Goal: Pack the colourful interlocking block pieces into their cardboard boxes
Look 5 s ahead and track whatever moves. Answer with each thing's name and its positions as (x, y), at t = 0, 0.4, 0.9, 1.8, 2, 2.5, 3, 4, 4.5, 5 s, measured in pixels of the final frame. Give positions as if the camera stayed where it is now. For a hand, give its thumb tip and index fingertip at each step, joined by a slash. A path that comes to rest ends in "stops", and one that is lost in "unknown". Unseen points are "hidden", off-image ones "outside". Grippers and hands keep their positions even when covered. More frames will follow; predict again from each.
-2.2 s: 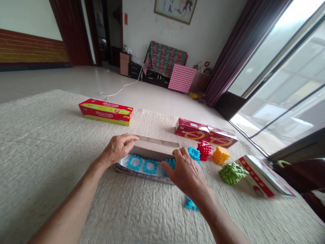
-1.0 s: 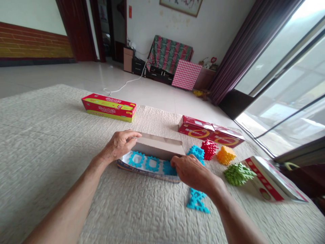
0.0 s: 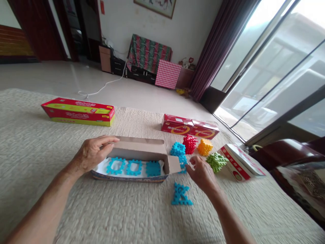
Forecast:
blue square block piece: (178, 148) (178, 148) (178, 148) (178, 148) (178, 148) (178, 148) (179, 147) (114, 162) (115, 165) (115, 165)
blue lattice block piece: hidden hidden hidden hidden hidden hidden hidden (168, 151) (168, 151) (177, 149)
right hand: (189, 164)/(191, 164) (166, 163)/(158, 168) (160, 164)/(157, 167) (158, 163)/(157, 167) (158, 163)/(158, 166) (173, 146)/(168, 147) (182, 152)/(178, 145) (113, 167)/(109, 158) (121, 161)/(117, 166) (182, 150)/(176, 144)

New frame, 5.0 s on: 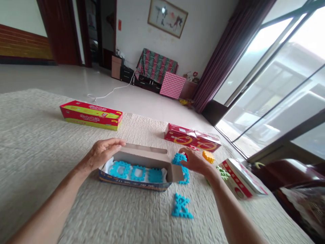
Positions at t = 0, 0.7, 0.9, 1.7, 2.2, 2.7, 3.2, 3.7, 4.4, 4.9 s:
blue lattice block piece: (180, 158) (163, 155) (145, 164) (138, 172) stops
blue square block piece: hidden hidden (178, 160) (178, 160) (180, 159) (184, 153) (161, 170) (155, 175) stops
right hand: (184, 160)/(179, 154) (164, 162)/(161, 153) (145, 172)/(142, 163) (186, 158)/(182, 153) (184, 163)/(181, 158) (185, 158)/(182, 151) (167, 178)/(160, 170) (167, 178)/(161, 171) (194, 170)/(193, 169) (179, 175)/(185, 166)

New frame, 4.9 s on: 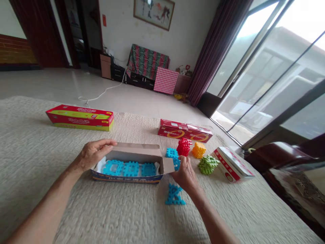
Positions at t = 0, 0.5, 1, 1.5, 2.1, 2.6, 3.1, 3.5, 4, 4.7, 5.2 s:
blue open-frame block piece: (176, 167) (184, 175) (186, 179) (140, 156) (113, 166) stops
blue patterned block piece: (176, 162) (176, 162) (176, 162) (176, 162) (176, 162) (176, 162) (177, 162) (179, 174) (180, 175) (135, 162) (130, 169)
right hand: (172, 167)/(177, 159) (181, 174)/(184, 173) (192, 184)/(185, 176) (141, 166)/(137, 157) (126, 157)/(123, 150) (178, 160)/(183, 154) (171, 167)/(179, 153) (176, 178)/(179, 167) (184, 180)/(179, 171) (138, 168)/(131, 158) (166, 149)/(163, 143)

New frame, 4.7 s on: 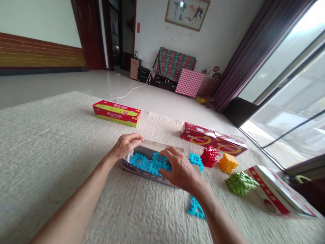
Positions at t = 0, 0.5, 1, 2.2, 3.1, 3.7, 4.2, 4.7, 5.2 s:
blue patterned block piece: (160, 161) (154, 167) stops
blue lattice block piece: (196, 159) (196, 159) (196, 159) (174, 171) (171, 172) stops
blue square block piece: hidden hidden hidden (200, 159) (197, 161) (198, 158) (145, 158) (139, 160) (139, 160)
right hand: (164, 168)/(158, 156) (194, 155)/(190, 148) (202, 165)/(194, 155) (183, 177)/(176, 163) (200, 167)/(193, 158) (197, 162)/(195, 151) (147, 163)/(145, 153) (165, 150)/(163, 144) (201, 167)/(192, 156)

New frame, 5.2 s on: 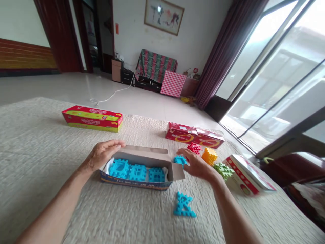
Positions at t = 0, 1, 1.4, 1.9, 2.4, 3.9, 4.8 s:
blue open-frame block piece: (180, 160) (151, 160) (137, 168) (137, 172) stops
solid blue block piece: hidden hidden (179, 160) (179, 160) (180, 161) (157, 175) (157, 175)
right hand: (185, 164)/(176, 155) (154, 167)/(149, 156) (139, 172)/(135, 162) (187, 163)/(178, 155) (183, 166)/(176, 161) (178, 172)/(174, 170) (183, 170)/(178, 164)

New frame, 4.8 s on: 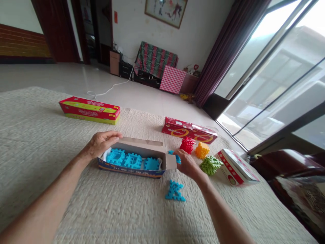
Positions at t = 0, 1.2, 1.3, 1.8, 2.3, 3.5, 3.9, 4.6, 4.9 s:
blue square block piece: (178, 159) (154, 159) (152, 162) (152, 164) (152, 164) (152, 164) (152, 164) (152, 164) hidden
blue patterned block piece: hidden hidden hidden (174, 155) (176, 155) (133, 160) (133, 160) (133, 160) hidden
solid blue block piece: hidden hidden hidden hidden (170, 152) (170, 152) (165, 150) (152, 145) (116, 152)
right hand: (176, 161)/(172, 156) (156, 166)/(152, 158) (156, 166)/(152, 156) (182, 157)/(177, 151) (177, 158)/(174, 152) (170, 144)/(166, 140) unknown

